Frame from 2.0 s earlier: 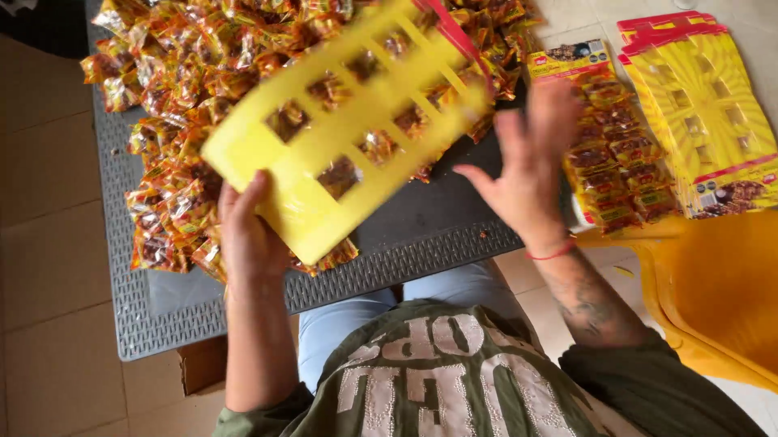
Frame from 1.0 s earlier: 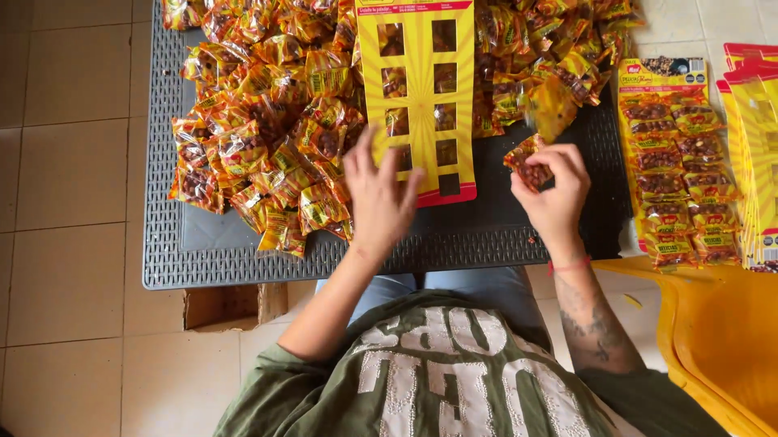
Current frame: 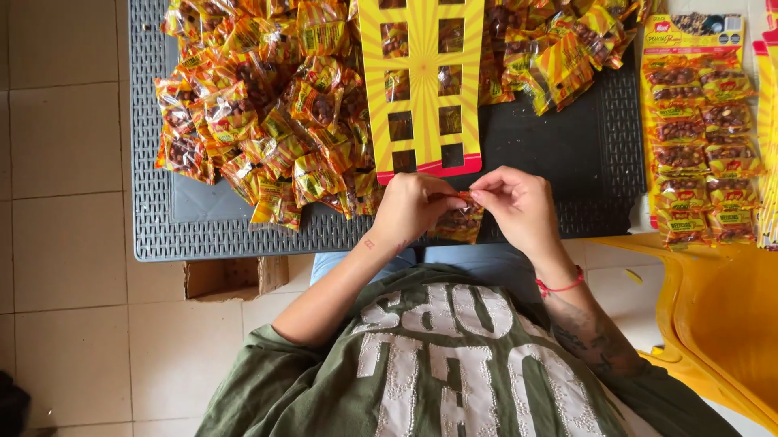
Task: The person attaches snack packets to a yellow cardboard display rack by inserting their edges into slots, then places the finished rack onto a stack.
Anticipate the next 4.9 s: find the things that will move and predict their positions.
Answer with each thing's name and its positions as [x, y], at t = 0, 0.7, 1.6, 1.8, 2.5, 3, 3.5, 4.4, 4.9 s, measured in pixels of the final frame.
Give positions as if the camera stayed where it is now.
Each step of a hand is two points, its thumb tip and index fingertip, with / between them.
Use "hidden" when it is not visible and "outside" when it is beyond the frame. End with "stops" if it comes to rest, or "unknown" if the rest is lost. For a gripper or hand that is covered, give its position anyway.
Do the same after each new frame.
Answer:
orange snack packet: [457, 218] [466, 152] [487, 195] stops
orange snack packet: hidden [560, 63] [572, 16] [518, 103] [479, 203] [421, 216] [415, 187] [433, 208] [433, 208]
orange snack packet: hidden hidden hidden hidden hidden hidden hidden [448, 143] [446, 189]
left hand: [462, 199]/[457, 196] [489, 197]/[485, 153] [448, 185]/[450, 161] [465, 143]/[456, 105] [470, 210]/[455, 140] [420, 188]/[416, 188] [395, 155]/[392, 137] [461, 182]/[424, 134] [438, 193]/[440, 188]
right hand: [469, 196]/[472, 183] [529, 96]/[556, 62] [553, 32]/[582, 10] [524, 73]/[516, 60] [471, 166]/[478, 174] [442, 185]/[450, 166] [410, 193]/[410, 185] [461, 150]/[487, 126] [460, 182]/[462, 166]

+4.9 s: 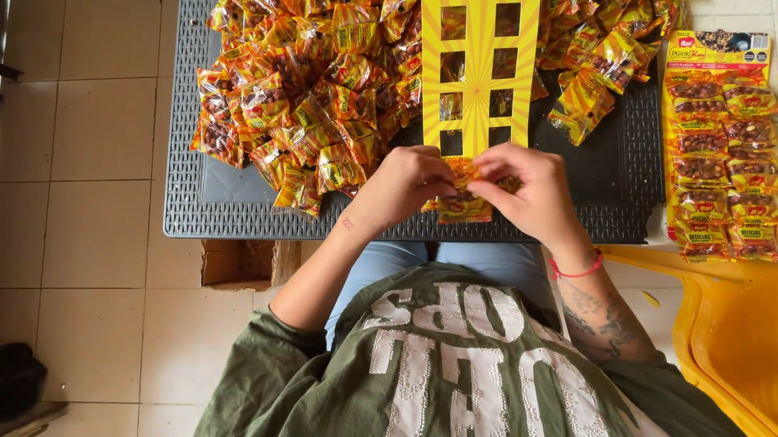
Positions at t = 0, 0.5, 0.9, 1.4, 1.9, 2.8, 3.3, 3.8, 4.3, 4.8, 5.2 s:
orange snack packet: [462, 180] [451, 149] [448, 172] stops
orange snack packet: hidden hidden [367, 104] [475, 153] [505, 164] [503, 174] stops
orange snack packet: hidden hidden hidden hidden hidden [608, 30] [504, 134] [451, 142] [456, 130] [445, 137] [445, 137]
orange snack packet: hidden hidden hidden hidden hidden hidden hidden hidden hidden [575, 31] [536, 59]
left hand: [454, 189]/[456, 184] [435, 132]/[428, 127] [377, 123]/[374, 104] [490, 180]/[463, 142] [492, 144]/[483, 146] [544, 177]/[538, 130] [500, 153]/[490, 134] [443, 128]/[433, 128] [458, 111]/[421, 97] [447, 117]/[429, 99] [497, 117]/[502, 42]
right hand: [476, 179]/[479, 164] [468, 131]/[473, 129] [446, 142]/[449, 127] [483, 128]/[485, 125] [513, 139]/[519, 132] [602, 47]/[614, 30] [507, 137]/[516, 127] [464, 123]/[463, 117] [557, 73]/[564, 65] [557, 56]/[590, 28] [535, 56]/[560, 53]

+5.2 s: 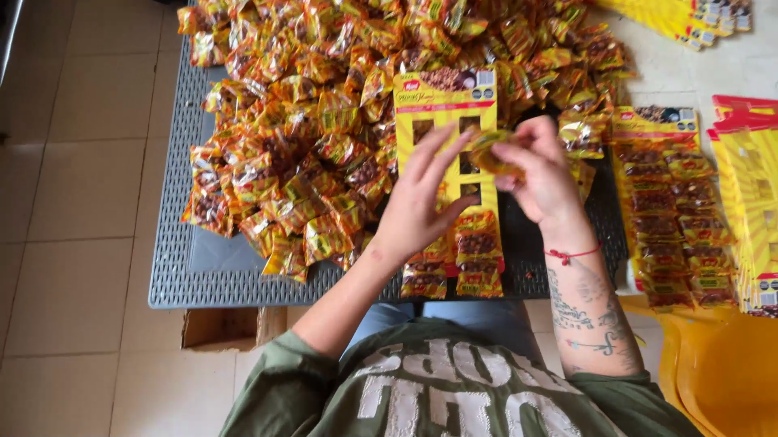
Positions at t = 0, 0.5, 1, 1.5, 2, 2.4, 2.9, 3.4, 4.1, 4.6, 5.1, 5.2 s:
orange snack packet: [496, 152] [464, 195] [477, 212] [475, 196] [478, 209] stops
bunch of yellow snack packets: hidden [572, 166] [572, 166] [564, 156] [558, 157] [537, 190] [544, 172] [570, 173] stops
orange snack packet: hidden hidden hidden hidden hidden hidden [302, 123] [365, 137] [475, 202] [475, 171] [477, 166] [478, 165]
left hand: [468, 192]/[466, 134] [457, 189]/[451, 191] [459, 196]/[455, 198] [501, 218]/[484, 195] [494, 178]/[486, 134] [516, 162]/[510, 149] [329, 160]/[327, 142] [359, 147]/[345, 155] [478, 187]/[478, 180] [448, 148]/[450, 143] [503, 204]/[490, 158] [507, 210]/[496, 158]
right hand: [497, 140]/[518, 137] [452, 213]/[449, 201] [486, 200]/[486, 202] [540, 142]/[554, 140] [579, 117]/[579, 119] [541, 163]/[530, 149] [552, 176]/[565, 160] [506, 182]/[503, 170] [487, 182]/[500, 165] [482, 146]/[512, 121] [568, 124]/[608, 94] [575, 133]/[600, 120]

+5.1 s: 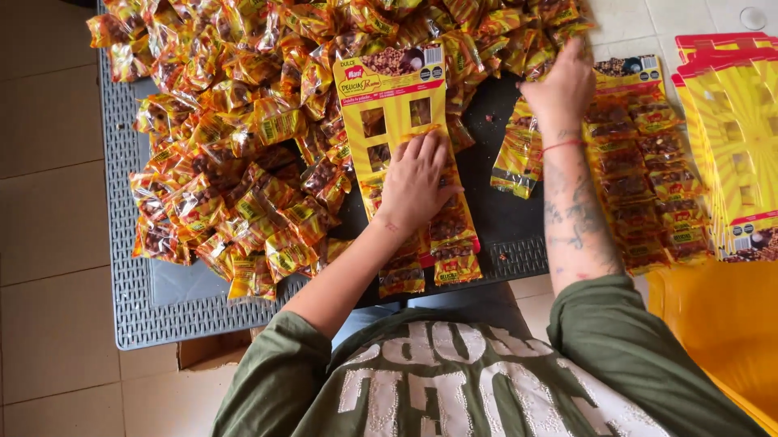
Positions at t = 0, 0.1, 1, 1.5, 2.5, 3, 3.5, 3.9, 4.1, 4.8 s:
orange snack packet: [435, 152] [435, 151] hidden hidden hidden hidden hidden hidden [427, 172] [427, 172]
orange snack packet: [547, 67] [550, 75] [432, 161] [429, 117] [408, 140] stops
orange snack packet: hidden hidden hidden [461, 51] [442, 156] [391, 211] [380, 174] [382, 178] [379, 175] [379, 184]
left hand: [466, 188]/[445, 142] [470, 196]/[451, 142] [424, 143]/[420, 137] [447, 134]/[440, 102] [442, 165]/[433, 147] [385, 190]/[384, 192] [373, 147]/[357, 151] [383, 148]/[339, 131] [380, 150]/[343, 133] [376, 128]/[349, 97]
right hand: [525, 92]/[561, 55] [534, 100]/[557, 83] [435, 133]/[435, 128] [454, 68]/[476, 54] [493, 105]/[451, 122] [406, 188]/[410, 167] [402, 142]/[404, 131] [397, 143]/[406, 137] [447, 96]/[467, 95] [499, 101]/[506, 101]

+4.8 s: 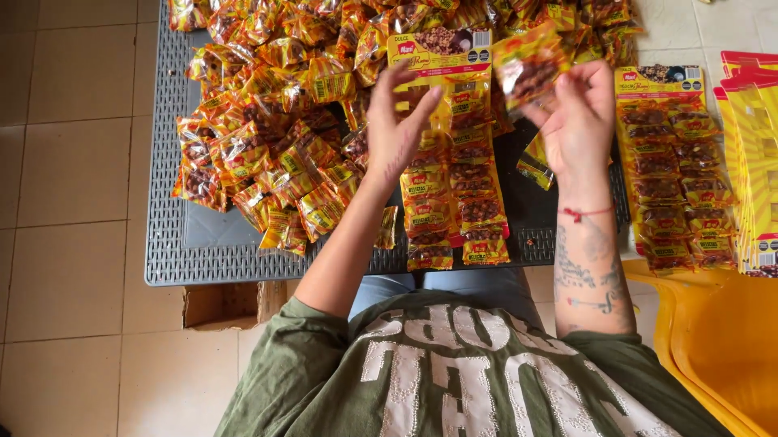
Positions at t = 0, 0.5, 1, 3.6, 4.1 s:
yellow slotted display card: [447, 140] [447, 140] [448, 139] hidden [691, 151]
orange snack packet: [531, 67] [449, 154] [419, 111] hidden hidden
left hand: [434, 90]/[407, 60] [437, 140]/[439, 135] [399, 82]/[388, 80] [414, 259]/[423, 242] [426, 230]/[431, 213]
right hand: [555, 80]/[563, 79] [454, 137]/[458, 131] [425, 80]/[437, 84] unknown

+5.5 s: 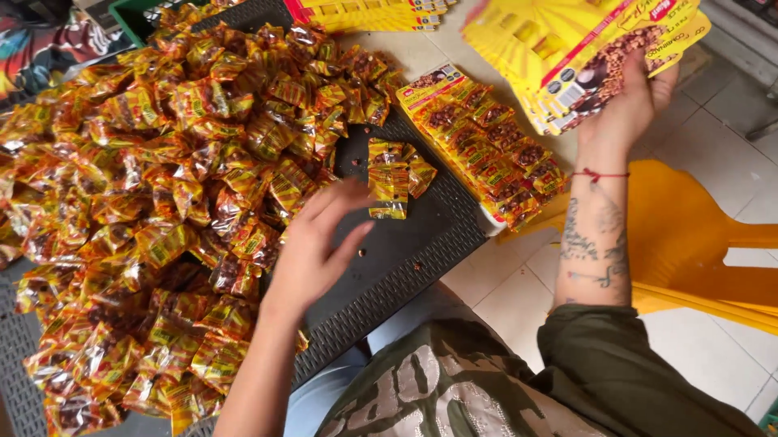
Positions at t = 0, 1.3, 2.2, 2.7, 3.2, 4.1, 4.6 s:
stack of yellow display cards: [583, 49] [351, 132] [456, 88] hidden hidden hidden hidden
yellow slotted display card: hidden [310, 103] outside [187, 242] [298, 180] [273, 182] [273, 182]
orange snack packet: hidden hidden hidden hidden hidden [314, 276] [338, 275]
left hand: [375, 225]/[377, 200] [357, 195]/[344, 148] outside [114, 361]/[97, 307] [231, 319]/[209, 264] [293, 282]/[293, 278] [316, 269]/[313, 268]
right hand: [633, 58]/[663, 38] [393, 154]/[431, 132] unknown

